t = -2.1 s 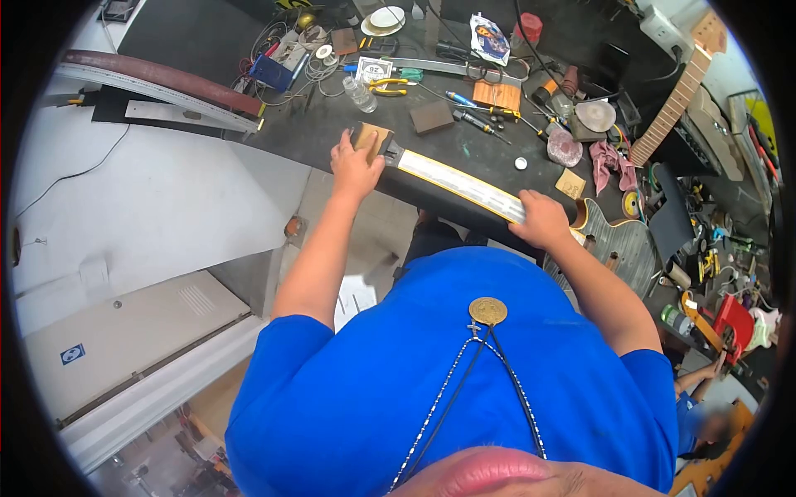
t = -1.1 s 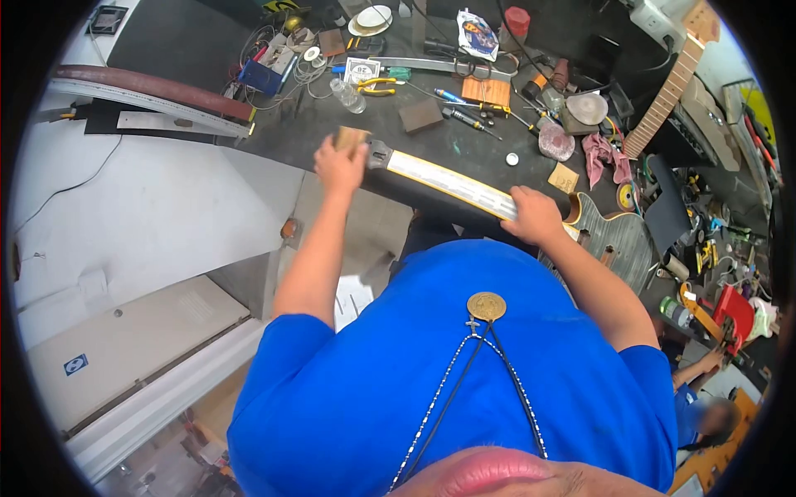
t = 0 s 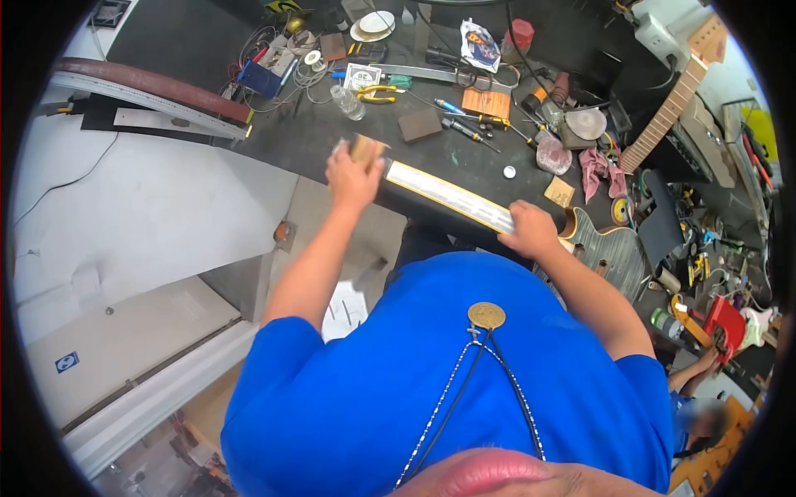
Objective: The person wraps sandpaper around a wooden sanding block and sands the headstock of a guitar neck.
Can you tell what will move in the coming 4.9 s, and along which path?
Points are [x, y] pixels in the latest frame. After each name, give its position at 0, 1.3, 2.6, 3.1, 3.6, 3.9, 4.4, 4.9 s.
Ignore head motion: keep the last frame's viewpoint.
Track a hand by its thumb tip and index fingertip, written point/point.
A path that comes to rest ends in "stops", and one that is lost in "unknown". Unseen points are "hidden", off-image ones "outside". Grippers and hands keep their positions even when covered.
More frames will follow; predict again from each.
wooden sanding block: [366, 153] [334, 149] [354, 152] [357, 150] [372, 157] stops
left hand: [375, 157]/[358, 146] [351, 151]/[338, 142] [367, 150]/[350, 140] [370, 151]/[353, 148] [381, 159]/[370, 146] [382, 166]/[373, 150] [384, 167]/[374, 151] [377, 160]/[365, 148]

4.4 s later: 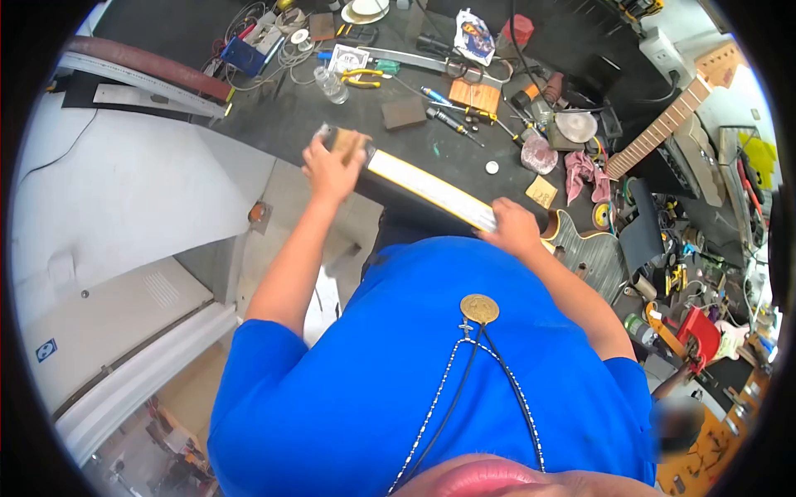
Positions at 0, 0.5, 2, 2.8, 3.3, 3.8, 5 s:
wooden sanding block: [347, 145] [346, 142] [356, 136] [337, 139] [333, 149] [320, 158] [413, 161]
dark sandpaper sheet: hidden hidden hidden [352, 139] hidden hidden [444, 164]
left hand: [363, 155]/[354, 137] [357, 147]/[345, 133] [367, 145]/[352, 130] [358, 152]/[337, 127] [352, 189]/[343, 141] [337, 192]/[328, 149] [423, 216]/[406, 141]
right hand: [479, 235]/[495, 217] [482, 231]/[496, 215] [481, 232]/[495, 209] [481, 231]/[495, 211] [483, 233]/[495, 209] [484, 232]/[496, 209] [458, 168]/[446, 158]

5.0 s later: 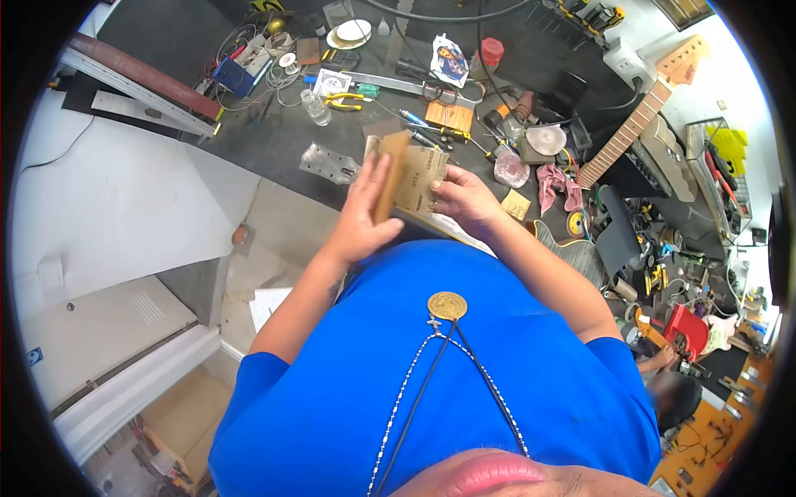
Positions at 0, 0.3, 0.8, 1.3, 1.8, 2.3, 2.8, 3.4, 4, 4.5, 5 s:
wooden sanding block: [392, 174] [406, 172] [404, 179] [408, 163] [416, 171] [416, 178] [420, 187] [419, 191] [415, 188] [310, 184] [328, 163]
dark sandpaper sheet: [420, 178] [434, 175] [442, 176] [432, 173] [432, 180] [427, 200] [426, 208] [430, 212] [428, 205] [308, 172] [341, 168]
left hand: [402, 225]/[385, 156] [419, 223]/[414, 160] [400, 186]/[371, 151] [421, 203]/[382, 144] [423, 209]/[397, 156] [426, 215]/[401, 159] [421, 222]/[408, 164] [431, 223]/[409, 171] [427, 219]/[403, 172] [298, 166]/[311, 154] [340, 177]/[332, 156]
right hand: [433, 180]/[422, 173] [428, 177]/[420, 163] [425, 179]/[429, 168] [430, 166]/[438, 175] [422, 180]/[432, 162] [427, 171]/[432, 154] [439, 168]/[439, 177] [430, 172]/[430, 181] [428, 167]/[427, 177] [436, 218]/[441, 198] [433, 232]/[444, 210]

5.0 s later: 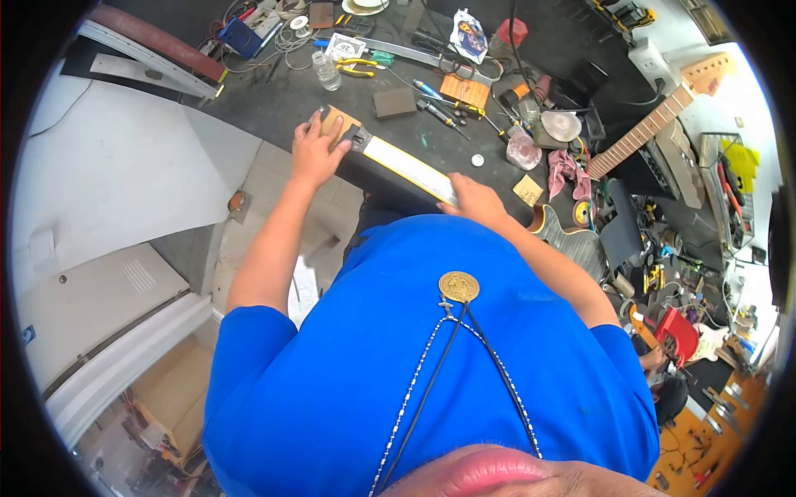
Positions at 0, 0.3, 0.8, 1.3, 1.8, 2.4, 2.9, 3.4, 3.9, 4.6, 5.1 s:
wooden sanding block: [336, 128] [331, 128] [333, 131] [327, 129] [328, 132] [346, 133] [313, 132] [327, 137] [334, 138] [346, 140] [344, 134]
dark sandpaper sheet: [350, 134] [344, 134] [346, 141] [339, 137] [340, 138] [359, 142] [329, 137] [342, 142] [347, 147] [360, 151] [357, 145]
left hand: [348, 143]/[341, 121] [342, 144]/[334, 119] [341, 163]/[351, 126] [330, 164]/[343, 124] [332, 167]/[342, 124] [344, 170]/[356, 127] [328, 163]/[327, 122] [337, 173]/[341, 131] [336, 166]/[338, 124] [351, 181]/[361, 137] [347, 177]/[358, 134]
right hand: [442, 207]/[454, 184] [443, 208]/[455, 187] [442, 210]/[455, 190] [444, 209]/[456, 189] [446, 209]/[458, 190] [449, 207]/[460, 189] [486, 222]/[488, 196] [500, 228]/[503, 212] [483, 235]/[502, 213] stops

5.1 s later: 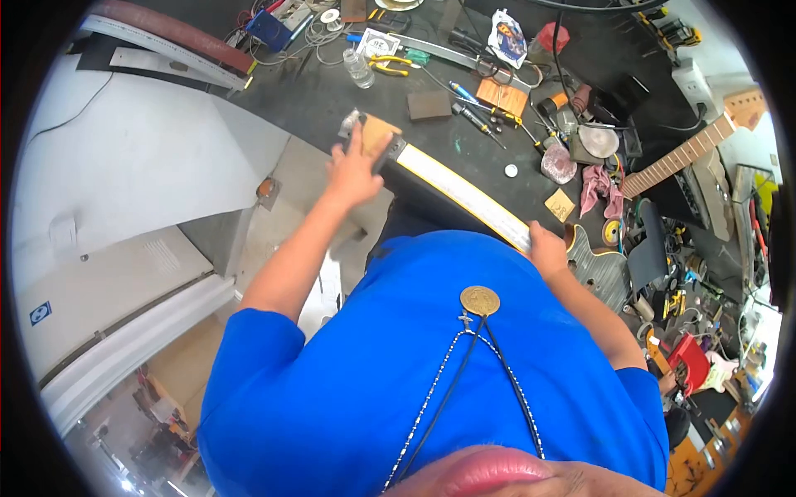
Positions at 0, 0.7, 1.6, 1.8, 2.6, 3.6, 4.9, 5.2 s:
wooden sanding block: [376, 137] [381, 137] [355, 126] [382, 134] [379, 135] [368, 129] [367, 124] [355, 117]
dark sandpaper sheet: [388, 149] [394, 150] [368, 135] [393, 147] [390, 147] [385, 133] [380, 132] [369, 121]
left hand: [376, 181]/[390, 137] [383, 182]/[398, 136] [363, 165]/[370, 115] [378, 181]/[390, 131] [379, 178]/[388, 129] [382, 146]/[383, 126] [385, 136]/[377, 116] [375, 123]/[367, 108]

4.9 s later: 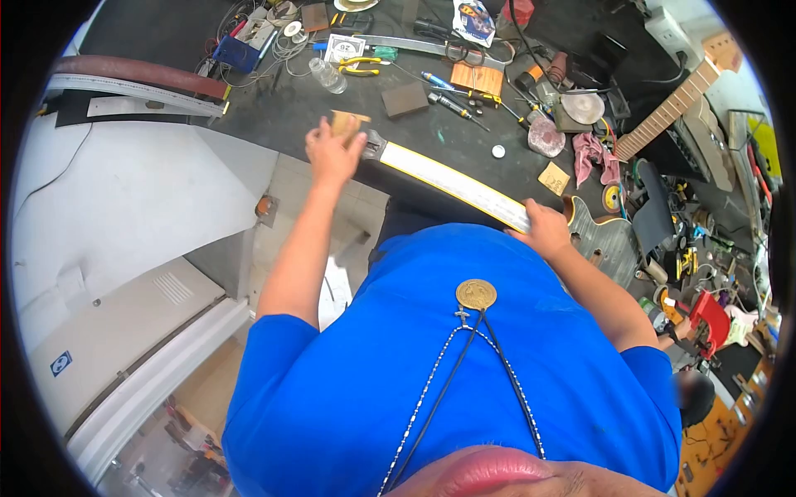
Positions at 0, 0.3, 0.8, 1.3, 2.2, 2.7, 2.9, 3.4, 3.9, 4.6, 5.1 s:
wooden sanding block: [345, 129] [332, 124] [329, 126] [332, 124] [360, 131] [359, 130] [349, 125] [346, 126] [329, 124] [346, 128] [363, 132]
dark sandpaper sheet: [359, 134] [347, 126] hidden hidden [378, 139] [376, 135] hidden hidden hidden hidden hidden
left hand: [364, 138]/[353, 119] [352, 127]/[342, 113] [350, 127]/[343, 115] [349, 125]/[343, 111] [374, 140]/[371, 122] [375, 140]/[370, 122] [366, 131]/[361, 117] [369, 132]/[361, 119] [352, 126]/[346, 112] [359, 136]/[353, 120] [369, 141]/[364, 126]

